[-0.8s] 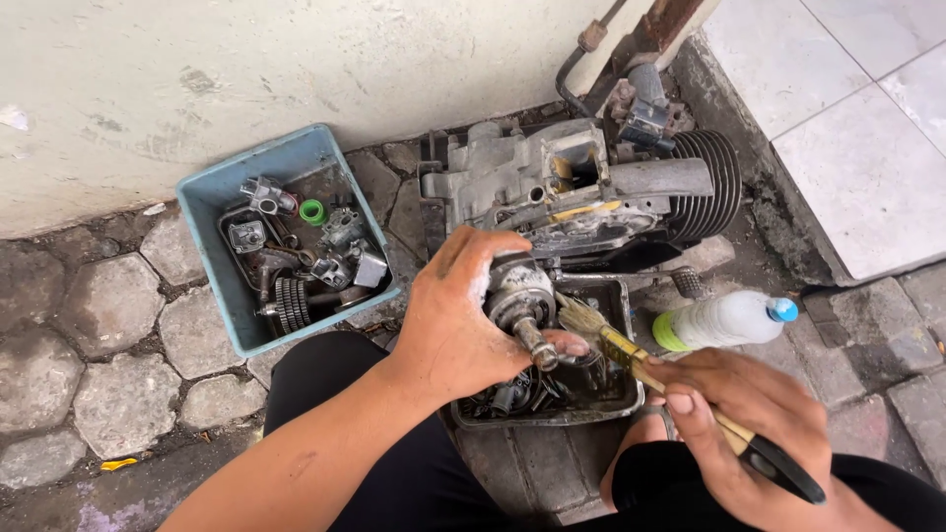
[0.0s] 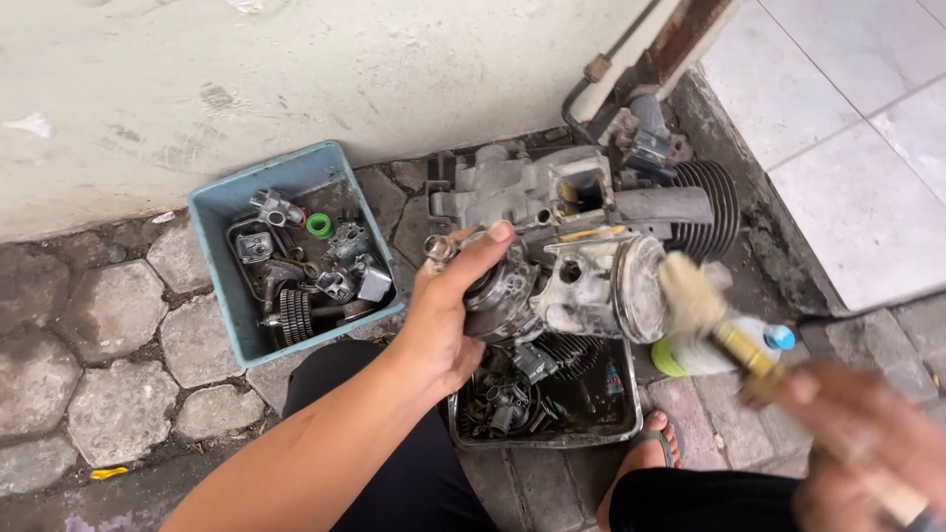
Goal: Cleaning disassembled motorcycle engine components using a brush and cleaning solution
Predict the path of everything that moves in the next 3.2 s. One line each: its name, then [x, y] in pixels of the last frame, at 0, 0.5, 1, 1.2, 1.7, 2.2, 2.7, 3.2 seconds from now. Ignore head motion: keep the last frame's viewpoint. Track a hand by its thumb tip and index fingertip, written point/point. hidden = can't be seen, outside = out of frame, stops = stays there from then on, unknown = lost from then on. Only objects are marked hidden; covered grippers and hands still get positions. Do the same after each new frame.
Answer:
metal crankshaft and piston assembly: [547, 293] [536, 280] [544, 283] [543, 283] [541, 272] [544, 275] [549, 280] [554, 284]
wooden-handled paintbrush: [783, 387] [663, 396] [576, 428] [570, 421] [652, 394] [649, 393] [633, 393] [638, 406]
left hand: [504, 242]/[512, 232] [495, 244]/[507, 252] [506, 254]/[522, 259] [505, 249]/[521, 252] [496, 240]/[501, 240] [502, 243]/[514, 249] [516, 246]/[528, 254] [526, 251]/[531, 255]
right hand: [848, 440]/[792, 390] [650, 465]/[659, 431] [591, 488]/[584, 438] [596, 476]/[586, 432] [667, 457]/[657, 418] [654, 450]/[640, 394] [643, 455]/[641, 412] [664, 452]/[647, 419]

